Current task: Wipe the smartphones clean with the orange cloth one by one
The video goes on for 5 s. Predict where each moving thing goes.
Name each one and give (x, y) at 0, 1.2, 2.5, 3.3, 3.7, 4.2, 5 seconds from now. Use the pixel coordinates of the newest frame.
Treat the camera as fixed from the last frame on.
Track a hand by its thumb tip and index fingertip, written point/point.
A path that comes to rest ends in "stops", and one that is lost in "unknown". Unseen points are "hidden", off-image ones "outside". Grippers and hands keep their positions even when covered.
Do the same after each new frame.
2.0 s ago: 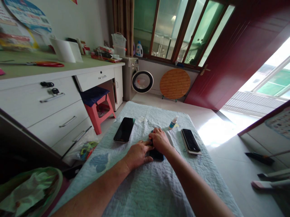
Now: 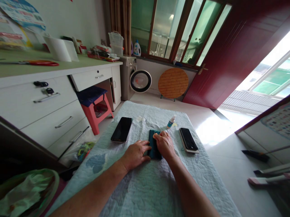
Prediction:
right hand: (156, 137)/(154, 139) (156, 141)/(155, 146) (157, 137)/(156, 138) (153, 138)/(152, 140) (155, 136)/(152, 136) (160, 135)/(159, 138) (152, 136)/(150, 137)

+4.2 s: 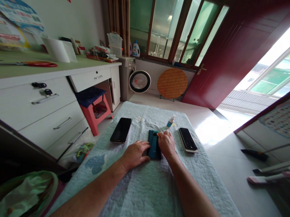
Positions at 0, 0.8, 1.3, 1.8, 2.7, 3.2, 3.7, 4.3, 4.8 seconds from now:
right hand: (160, 135)/(158, 138) (151, 136)/(150, 138) (152, 134)/(150, 135) (160, 132)/(158, 134) (158, 130)/(156, 131) (150, 130)/(148, 130) (156, 130)/(155, 130) (149, 133)/(149, 136) (151, 133)/(149, 135)

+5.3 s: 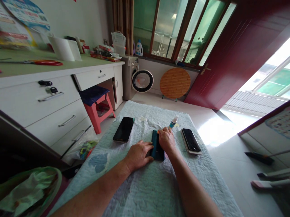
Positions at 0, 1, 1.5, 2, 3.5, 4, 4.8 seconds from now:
orange cloth: hidden hidden (163, 132) (163, 139) (162, 134) (161, 145) (161, 149)
right hand: (160, 132)/(158, 134) (159, 132)/(158, 133) (164, 132)/(163, 135) (164, 140)/(163, 144) (163, 137)/(162, 138) (163, 144)/(162, 148) (162, 149)/(163, 152)

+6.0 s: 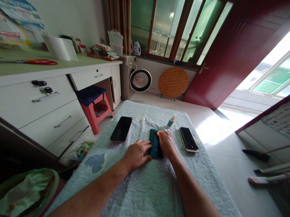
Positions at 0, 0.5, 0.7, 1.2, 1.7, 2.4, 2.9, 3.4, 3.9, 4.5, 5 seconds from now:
orange cloth: (159, 134) (159, 137) (159, 140) (158, 144) (154, 145) (155, 147) (156, 147) (155, 150) (157, 152) (155, 154) (156, 155)
right hand: (160, 135)/(157, 134) (160, 138)/(158, 139) (160, 140)/(160, 143) (158, 143)/(159, 148) (155, 146)/(152, 145) (157, 149)/(156, 153) (158, 149)/(157, 151) (155, 149)/(155, 154) (158, 150)/(157, 153) (156, 153)/(154, 155) (157, 153)/(156, 155)

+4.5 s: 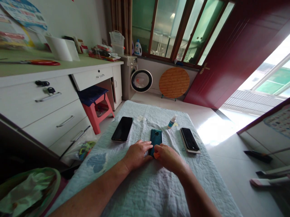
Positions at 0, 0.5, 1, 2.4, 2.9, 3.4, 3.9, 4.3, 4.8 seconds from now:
orange cloth: (156, 155) (157, 156) (149, 154) (158, 144) (152, 148) (156, 144) (161, 147) (154, 150) (154, 141)
left hand: (153, 158)/(153, 148) (152, 158)/(153, 147) (148, 157)/(153, 142) (151, 158)/(153, 147) (150, 157)/(152, 141) (150, 157)/(152, 142) (149, 158)/(153, 147) (150, 158)/(154, 146) (150, 158)/(151, 140)
right hand: (157, 154)/(155, 155) (158, 154)/(157, 156) (151, 154)/(149, 155) (159, 144)/(158, 148) (153, 148)/(152, 151) (158, 144)/(157, 147) (161, 146)/(162, 149) (155, 149)/(154, 153) (156, 140)/(155, 143)

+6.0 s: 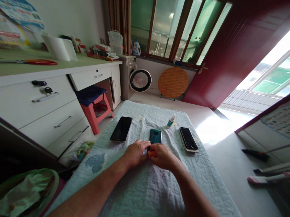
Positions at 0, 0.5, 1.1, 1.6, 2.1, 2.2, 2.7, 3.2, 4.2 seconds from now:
orange cloth: (151, 154) (159, 154) (167, 145) (170, 142) (171, 141) (171, 141) (175, 143) stops
teal smartphone: (155, 142) (155, 142) (155, 142) (155, 142) (155, 142) (155, 142) (156, 143) (156, 142) (151, 137)
left hand: (150, 156)/(153, 146) (149, 157)/(152, 146) (148, 157)/(152, 146) (149, 157)/(152, 146) (150, 158)/(152, 145) (151, 158)/(152, 145) (153, 158)/(152, 145) (153, 158)/(152, 146) (152, 152)/(153, 137)
right hand: (153, 155)/(152, 157) (159, 156)/(159, 159) (168, 144)/(168, 148) (169, 141)/(170, 144) (170, 140)/(170, 143) (170, 141)/(171, 142) (164, 143)/(161, 144) (162, 143)/(162, 138) (152, 137)/(152, 136)

